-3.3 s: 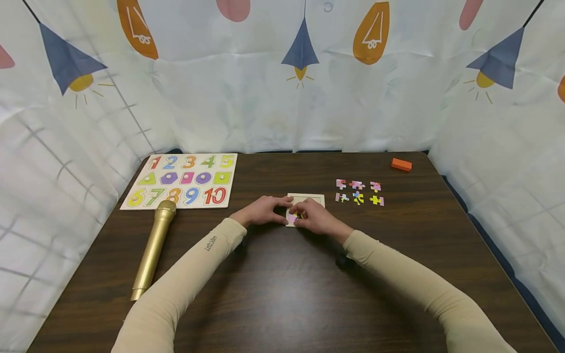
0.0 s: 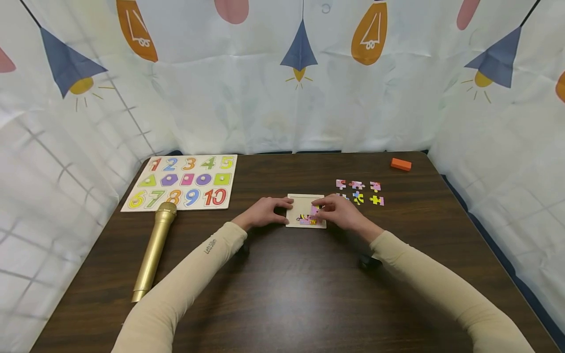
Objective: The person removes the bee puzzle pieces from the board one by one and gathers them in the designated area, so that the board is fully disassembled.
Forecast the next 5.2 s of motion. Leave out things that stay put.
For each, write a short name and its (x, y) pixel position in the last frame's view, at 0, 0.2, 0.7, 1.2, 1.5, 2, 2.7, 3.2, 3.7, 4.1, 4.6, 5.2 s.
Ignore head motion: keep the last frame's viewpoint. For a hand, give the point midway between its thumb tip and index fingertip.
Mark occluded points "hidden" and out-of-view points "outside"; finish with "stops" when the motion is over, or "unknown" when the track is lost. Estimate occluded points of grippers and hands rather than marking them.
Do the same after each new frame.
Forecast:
pink and yellow corner puzzle piece: (314, 211) (328, 209) (340, 213) (339, 212) stops
right hand: (306, 211) (319, 211) (333, 214) (332, 213) (332, 213) (333, 213) (331, 211) (310, 211) (296, 216) (296, 218) stops

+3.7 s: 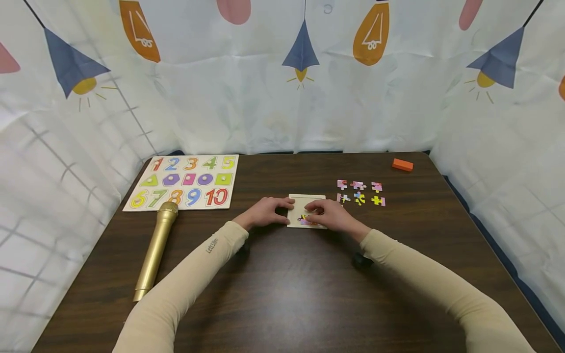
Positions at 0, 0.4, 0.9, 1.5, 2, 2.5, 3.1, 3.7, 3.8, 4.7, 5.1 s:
pink, yellow and black edge puzzle piece: (304, 220) (303, 219) (304, 220) (304, 220) (304, 220) (305, 220) (305, 219) (305, 217) (305, 217) (340, 212) (359, 213)
right hand: (297, 216) (297, 218) (296, 221) (296, 221) (295, 221) (295, 221) (296, 219) (298, 219) (298, 218) (332, 212) (353, 213)

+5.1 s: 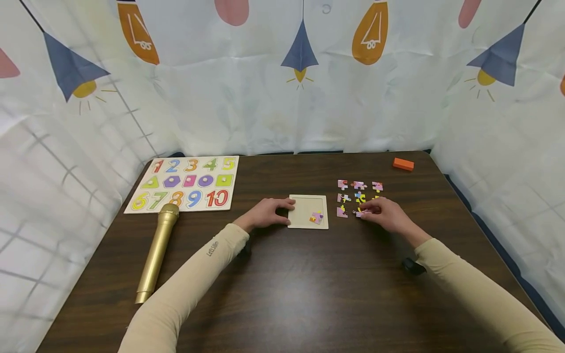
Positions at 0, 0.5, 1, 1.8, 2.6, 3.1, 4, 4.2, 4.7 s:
right hand: (354, 213) (355, 215) (356, 214) (355, 215) (348, 210) (323, 211) (310, 220) (309, 222) (306, 223)

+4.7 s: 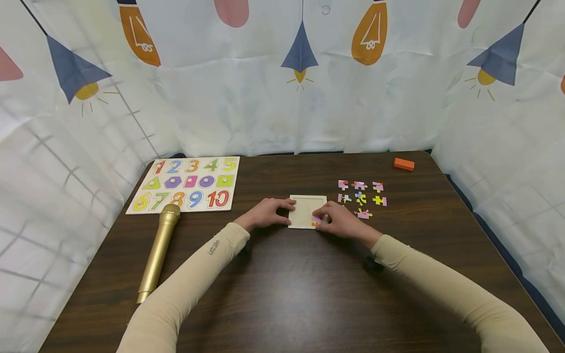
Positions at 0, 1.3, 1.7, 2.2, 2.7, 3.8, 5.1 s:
pink and orange corner puzzle piece: (317, 222) (316, 221) (316, 222) (316, 222) (344, 208) (380, 214) (380, 214)
right hand: (306, 223) (305, 224) (305, 223) (306, 222) (334, 211) (372, 216) (373, 216)

